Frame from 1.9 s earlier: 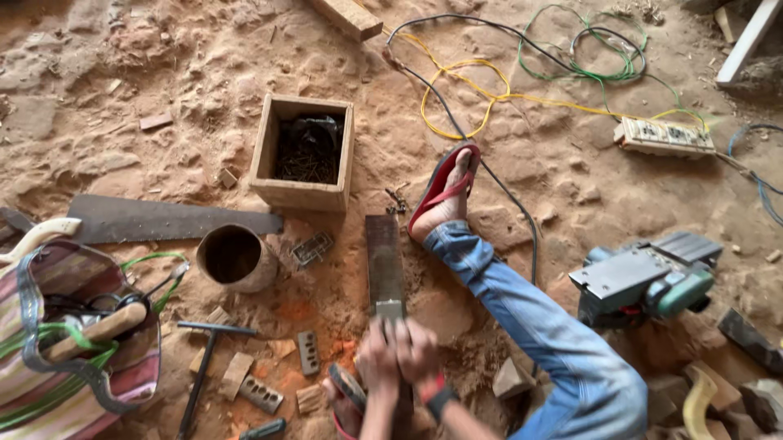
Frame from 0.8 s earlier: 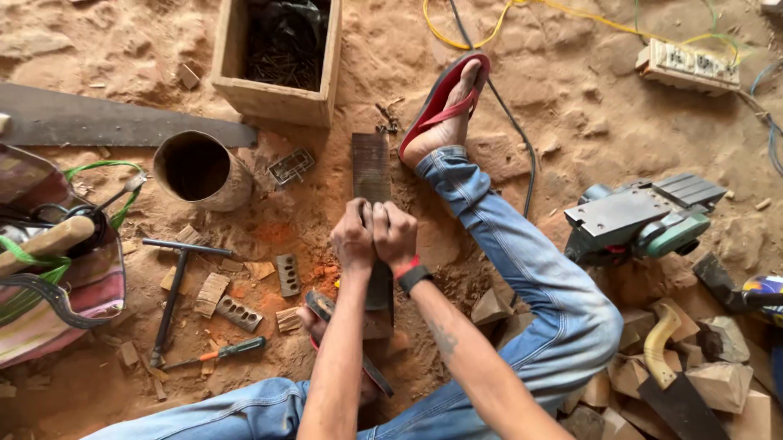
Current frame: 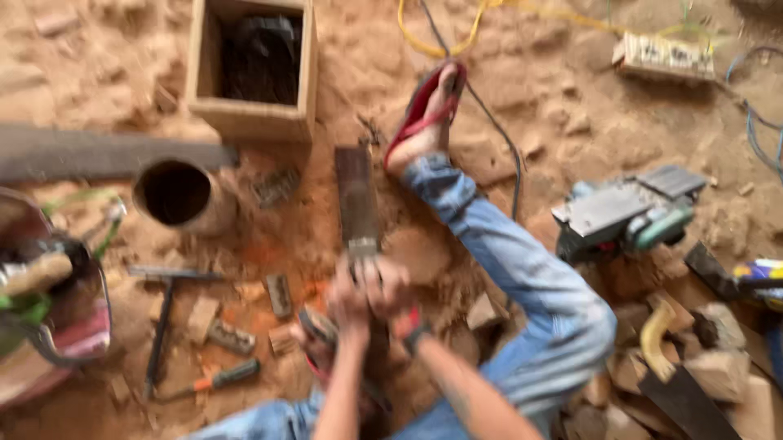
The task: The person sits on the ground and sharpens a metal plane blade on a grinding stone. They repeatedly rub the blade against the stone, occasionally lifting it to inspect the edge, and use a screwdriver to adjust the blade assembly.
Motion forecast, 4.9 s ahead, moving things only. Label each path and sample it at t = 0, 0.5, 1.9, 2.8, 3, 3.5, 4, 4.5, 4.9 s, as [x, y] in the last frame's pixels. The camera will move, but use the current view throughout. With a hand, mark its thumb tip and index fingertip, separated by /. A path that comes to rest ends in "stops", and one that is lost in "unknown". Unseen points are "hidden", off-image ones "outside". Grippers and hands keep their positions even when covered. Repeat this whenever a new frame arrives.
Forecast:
metal planer blade holder with blades: [365, 263] [356, 225] [365, 243] [370, 248] [361, 215] [368, 242] [371, 267] [363, 245] [360, 216]
left hand: [365, 265]/[349, 254] [355, 216]/[346, 208] [361, 232]/[348, 223] [369, 244]/[361, 233] [355, 203]/[350, 194] [360, 229]/[353, 222] [364, 256]/[354, 245] [358, 237]/[343, 224] [353, 208]/[348, 199]
right hand: [369, 262]/[373, 273] [365, 218]/[367, 230] [371, 239]/[371, 246] [382, 244]/[383, 254] [371, 201]/[371, 211] [374, 229]/[374, 237] [377, 257]/[379, 266] [367, 238]/[371, 247] [368, 208]/[371, 218]

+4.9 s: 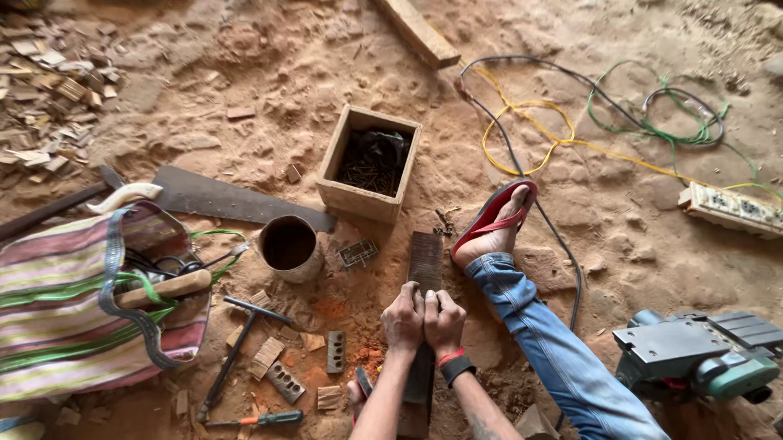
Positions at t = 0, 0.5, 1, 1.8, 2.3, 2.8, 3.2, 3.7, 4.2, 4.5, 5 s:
metal planer blade holder with blades: [423, 299] [428, 341] [428, 352] [427, 349] [423, 349] [423, 305] [425, 322] [424, 365] [423, 340] [428, 334] [423, 364]
left hand: [419, 290]/[416, 282] [427, 333]/[424, 325] [433, 345]/[424, 330] [428, 341]/[424, 327] [428, 342]/[418, 323] [423, 301]/[419, 289] [426, 321]/[423, 306] [423, 361]/[419, 345] [423, 337]/[417, 323] [427, 328]/[425, 318] [422, 355]/[418, 344]
right hand: [432, 293]/[431, 303] [438, 338]/[436, 346] [438, 345]/[435, 354] [438, 345]/[437, 357] [434, 344]/[432, 350] [431, 305]/[429, 312] [429, 323]/[429, 323] [436, 359]/[436, 373] [435, 339]/[431, 347] [439, 330]/[436, 341] [435, 357]/[431, 370]

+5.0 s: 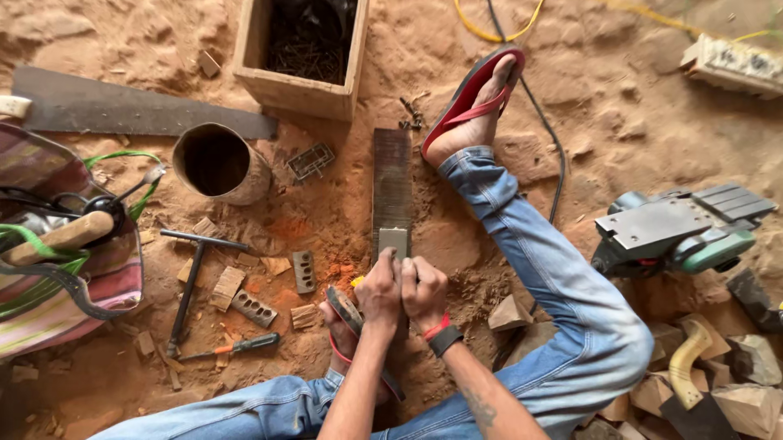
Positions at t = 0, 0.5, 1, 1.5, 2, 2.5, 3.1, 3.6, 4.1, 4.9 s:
metal planer blade holder with blades: [398, 266] [398, 244] [401, 208] [405, 242] [384, 243] [381, 286] [392, 287] [387, 284] [383, 281] [317, 296]
small grey honing stone sliver: hidden hidden hidden hidden hidden [401, 280] [409, 290] [410, 313] [407, 320] hidden
left hand: [396, 258]/[391, 247] [397, 241]/[392, 227] [399, 192]/[395, 181] [419, 255]/[418, 232] [381, 252]/[372, 237] [373, 291]/[376, 275] [385, 295]/[388, 278] [378, 293]/[380, 277] [372, 290]/[378, 277] [310, 305]/[315, 300]
right hand: [410, 259]/[406, 271] [408, 243]/[407, 254] [411, 196]/[411, 210] [447, 184]/[424, 207] [476, 196]/[450, 201] [404, 259]/[383, 260] [416, 292]/[400, 281] [418, 315]/[404, 306] [428, 313]/[410, 310] [251, 142]/[241, 144]

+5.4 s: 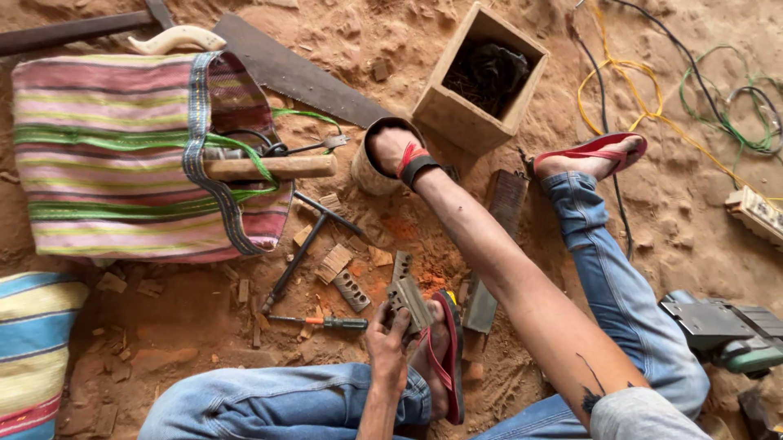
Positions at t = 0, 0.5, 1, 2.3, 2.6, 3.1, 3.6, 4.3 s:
metal planer blade holder with blades: [409, 304] [398, 297] [380, 127] hidden [357, 133] [342, 64] [369, 72] [487, 268]
small grey honing stone sliver: hidden hidden [469, 256] [475, 259] [480, 257] [472, 256] [472, 255] [508, 250]
left hand: [406, 312]/[403, 300] [397, 303]/[389, 285] [377, 143]/[369, 122] [357, 156]/[350, 141] [350, 146]/[345, 130] [328, 72]/[327, 55] [376, 79]/[363, 76] [484, 275]/[485, 254]
right hand: [370, 143]/[374, 148] [383, 144]/[391, 143] [467, 275]/[459, 254] [475, 277]/[471, 259] [480, 271]/[476, 254] [474, 271]/[470, 254] [475, 269]/[470, 254] [513, 251]/[510, 244]

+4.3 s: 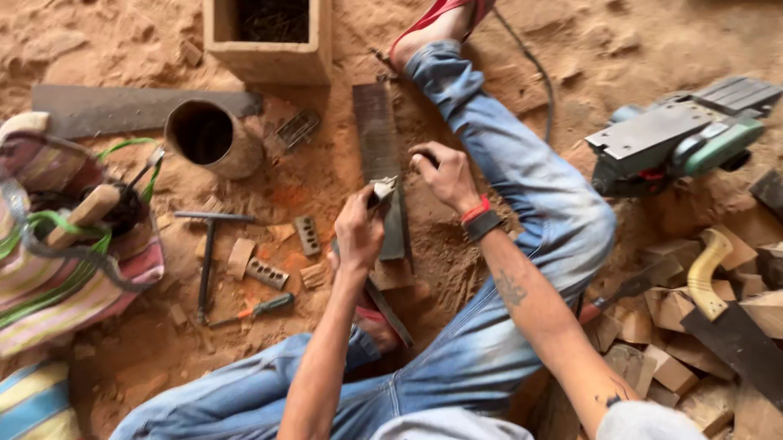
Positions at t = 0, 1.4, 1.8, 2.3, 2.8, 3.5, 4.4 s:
metal planer blade holder with blades: [382, 192] [412, 216] [403, 190] [376, 184] [415, 202] [416, 199] [401, 202]
small grey honing stone sliver: [414, 159] [432, 187] [432, 186] [432, 188] hidden hidden hidden
left hand: [384, 200]/[371, 180] [400, 237]/[408, 220] [397, 202]/[397, 195] [377, 194]/[352, 177] [392, 197]/[398, 189] [406, 214]/[404, 195] [402, 199]/[398, 183]
right hand: [417, 157]/[414, 151] [434, 181]/[428, 174] [433, 185]/[429, 178] [428, 184]/[424, 177] [428, 181]/[426, 174] [424, 178]/[414, 166] [402, 172]/[396, 166]

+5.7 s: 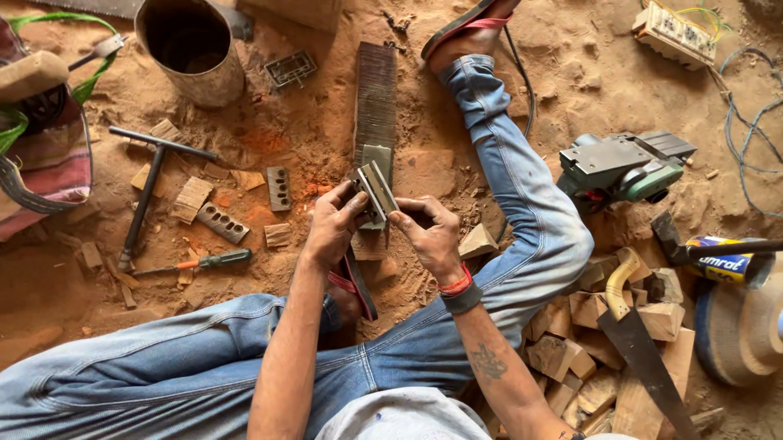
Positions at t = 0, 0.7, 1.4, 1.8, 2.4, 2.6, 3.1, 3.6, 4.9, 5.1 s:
left hand: [363, 195]/[370, 181] [366, 195]/[362, 171] [368, 198]/[363, 169] [374, 203]/[362, 168] [365, 200]/[365, 168] [362, 199]/[366, 171] [363, 197]/[366, 170] [365, 198]/[367, 170] [376, 205]/[366, 168] [377, 206]/[367, 168]
right hand: [394, 215]/[397, 200] [393, 214]/[396, 196] [392, 218]/[397, 200] [398, 220]/[401, 205] [383, 225]/[392, 205] [379, 226]/[390, 204] [379, 222]/[389, 201] [380, 224]/[390, 203] [407, 212]/[408, 197] [411, 212]/[408, 197]

